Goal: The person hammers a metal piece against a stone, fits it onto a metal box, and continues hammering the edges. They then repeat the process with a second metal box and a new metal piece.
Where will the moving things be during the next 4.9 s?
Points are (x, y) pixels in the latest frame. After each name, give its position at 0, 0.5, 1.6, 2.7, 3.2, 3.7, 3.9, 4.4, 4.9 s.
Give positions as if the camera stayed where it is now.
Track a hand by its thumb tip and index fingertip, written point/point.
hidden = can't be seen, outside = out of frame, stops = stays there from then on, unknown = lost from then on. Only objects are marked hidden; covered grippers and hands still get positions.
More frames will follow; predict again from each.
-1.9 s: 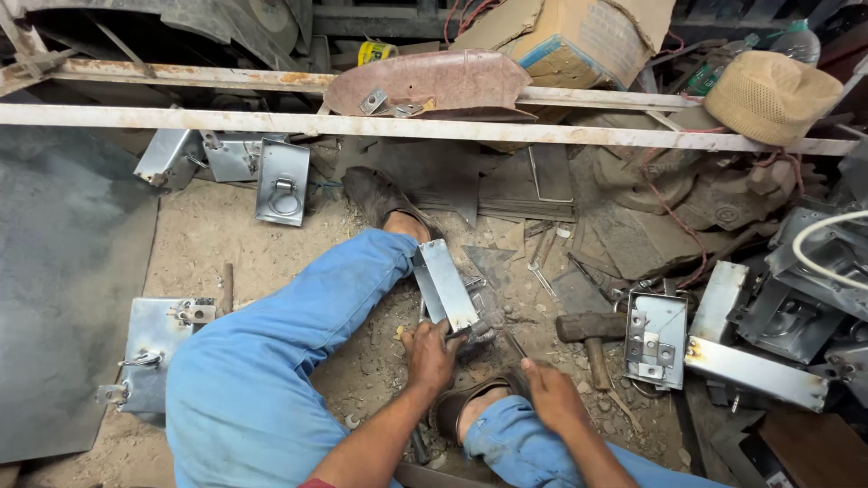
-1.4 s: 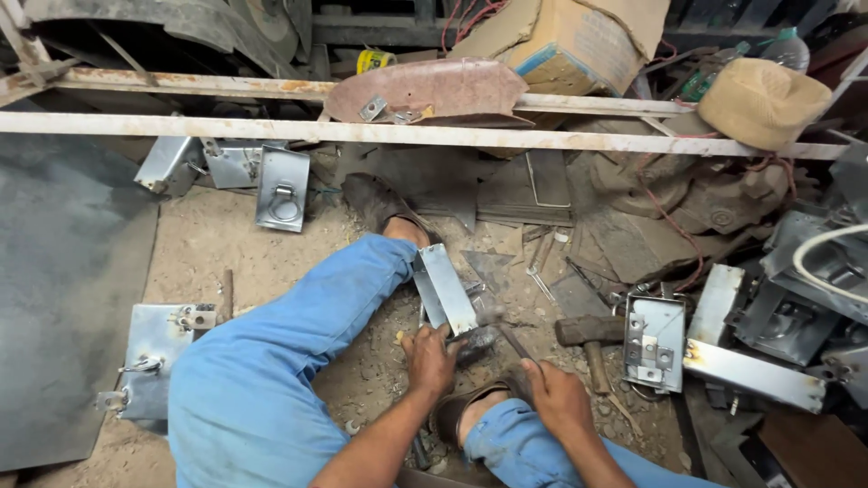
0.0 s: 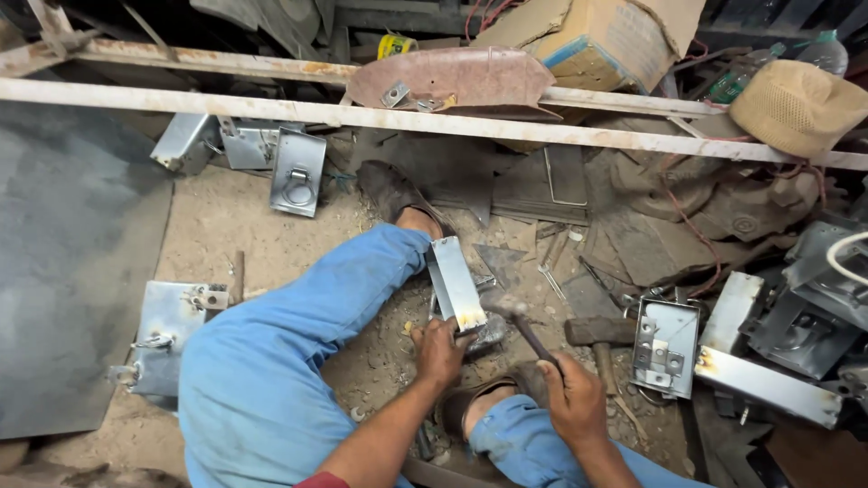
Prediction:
metal latch box with ring handle: (456, 286) (455, 286) (454, 287) (455, 274) (455, 268) (459, 260) (459, 260) (461, 265) (466, 267)
small ball-peen hammer: (533, 342) (527, 345) (511, 349) (546, 344) (533, 344) stops
left hand: (473, 341)/(460, 325) (471, 339)/(465, 322) (470, 340)/(458, 322) (475, 321)/(464, 312) (479, 317)/(466, 316) (482, 299)/(475, 296) (484, 296)/(480, 291) (484, 299)/(479, 294) (484, 320)/(479, 310)
right hand: (544, 364)/(547, 357) (536, 370)/(539, 344) (532, 384)/(524, 344) (550, 368)/(568, 331) (537, 366)/(556, 328) (540, 368)/(557, 336) stops

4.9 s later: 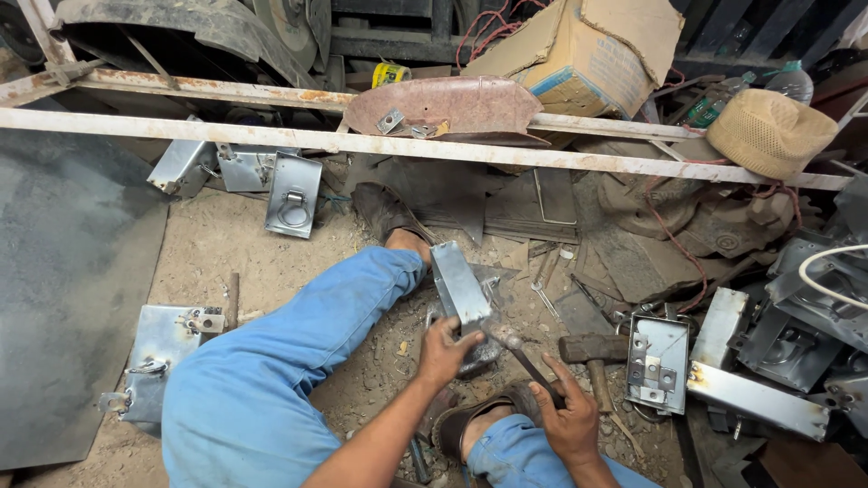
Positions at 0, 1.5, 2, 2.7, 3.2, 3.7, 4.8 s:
metal latch box with ring handle: (460, 287) (448, 299) (456, 319) (470, 348) (473, 345) (465, 322) (460, 302)
small ball-peen hammer: (530, 369) (540, 350) (551, 347) (546, 351) (549, 350) (555, 344) (518, 357)
left hand: (479, 340)/(473, 329) (452, 310)/(451, 320) (440, 339)/(441, 339) (467, 338)/(449, 332) (477, 333)/(476, 331) (460, 311)/(463, 310) (463, 339)/(454, 334)
right hand: (533, 386)/(548, 354) (540, 370)/(555, 342) (549, 366)/(566, 338) (547, 372)/(565, 342) (550, 373)/(568, 344) (555, 373)/(572, 346) (524, 385)/(529, 361)

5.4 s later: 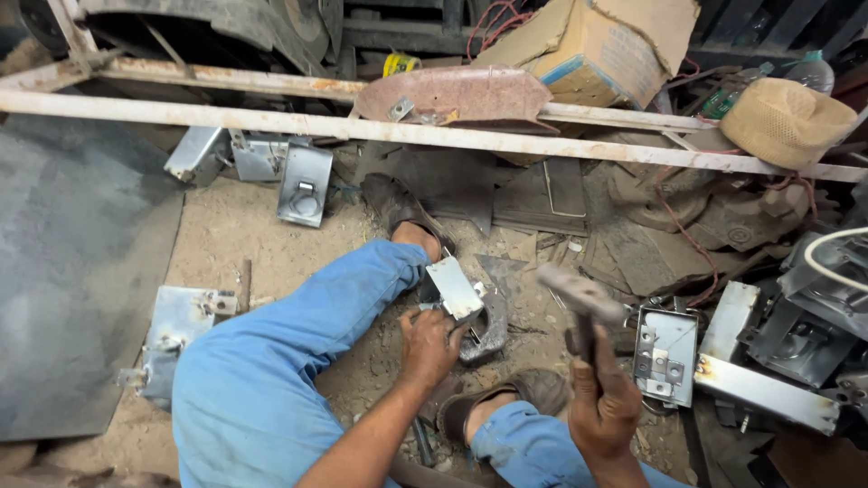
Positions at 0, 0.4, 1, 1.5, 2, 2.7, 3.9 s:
small ball-peen hammer: (585, 329) (543, 326) (561, 316) (558, 316) (563, 318) (497, 355) (509, 337)
right hand: (577, 362)/(599, 327) (547, 365)/(556, 326) (563, 362)/(572, 329) (556, 356)/(567, 319) (560, 359)/(576, 320) (509, 386)/(508, 343) (520, 381)/(522, 342)

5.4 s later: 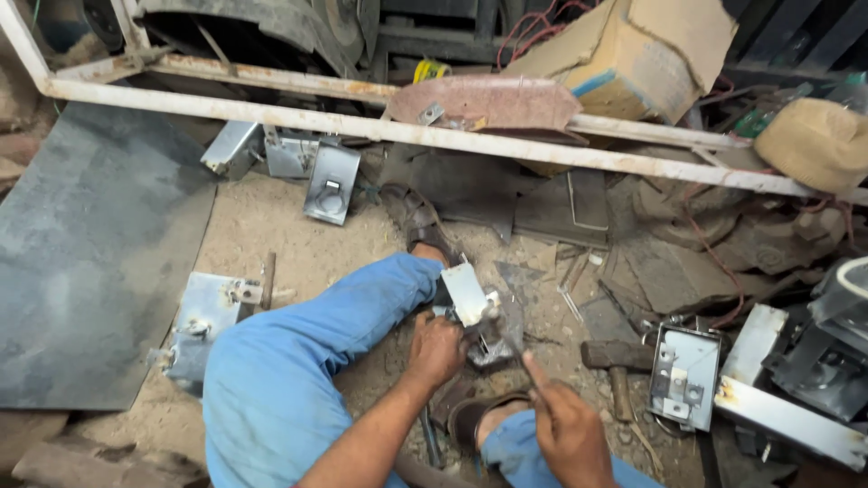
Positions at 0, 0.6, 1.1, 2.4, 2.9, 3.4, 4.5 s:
metal latch box with ring handle: (462, 296) (462, 296) (465, 297) (481, 327) (476, 328) (485, 327) (481, 323)
small ball-peen hammer: (522, 352) (522, 345) (532, 347) (566, 344) (562, 340) (567, 360) (534, 357)
left hand: (469, 339)/(461, 340) (467, 343)/(459, 342) (466, 343)/(456, 342) (501, 294)/(470, 306) (497, 301)/(463, 309) (496, 289)/(471, 297) (492, 287)/(470, 303)
right hand: (538, 399)/(529, 354) (536, 392)/(534, 353) (544, 390)/(546, 349) (567, 378)/(580, 341) (565, 373)/(580, 342) (567, 383)/(571, 369) (543, 390)/(549, 374)

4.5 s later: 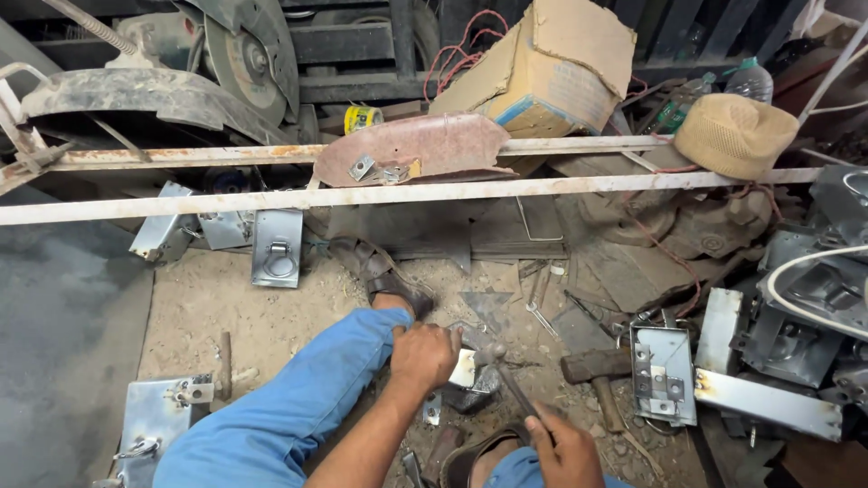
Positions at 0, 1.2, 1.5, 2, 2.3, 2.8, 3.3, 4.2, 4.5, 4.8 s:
metal latch box with ring handle: (457, 370) (465, 372) (466, 372) (471, 383) (470, 384) (466, 384) (467, 387) stops
small ball-peen hammer: (515, 390) (539, 410) (539, 406) (565, 384) (572, 392) (580, 411) stops
left hand: (460, 331)/(443, 350) (463, 334)/(446, 352) (464, 334)/(445, 352) (469, 342)/(449, 360) (468, 345)/(452, 362) (460, 351)/(451, 360) (461, 356)/(450, 361) stops
right hand: (531, 423)/(534, 404) (534, 428)/(551, 415) (532, 431)/(548, 417) (563, 403)/(577, 390) (539, 423)/(549, 409) (528, 468)/(519, 451) (530, 466)/(522, 440) stops

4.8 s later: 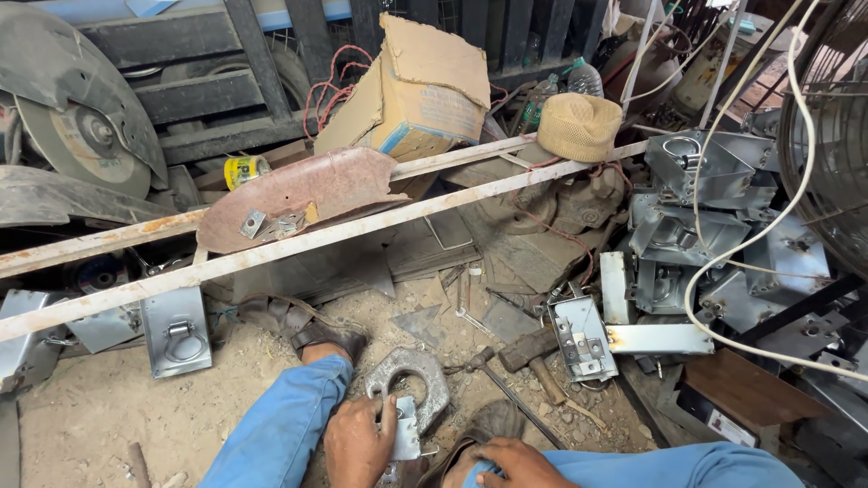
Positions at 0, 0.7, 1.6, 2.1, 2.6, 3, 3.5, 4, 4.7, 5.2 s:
metal latch box with ring handle: (403, 430) (404, 426) (403, 408) (399, 414) (400, 439) (396, 438) (406, 460) (406, 458) (436, 423) (429, 442)
left hand: (392, 398)/(382, 406) (394, 399)/(383, 412) (389, 374)/(375, 393) (389, 379)/(375, 396) (387, 414)/(378, 429) (391, 425)/(385, 440) (387, 433)/(382, 451) (395, 434)/(390, 453) (390, 434)/(366, 409) (420, 464)/(416, 470)
right hand: (480, 478)/(477, 452) (481, 475)/(477, 450) outside (510, 487)/(513, 445) (444, 475)/(444, 435) (449, 456)/(453, 426) (459, 456)/(454, 436) (478, 434)/(459, 445) (462, 445)/(470, 404) (449, 459)/(454, 429)

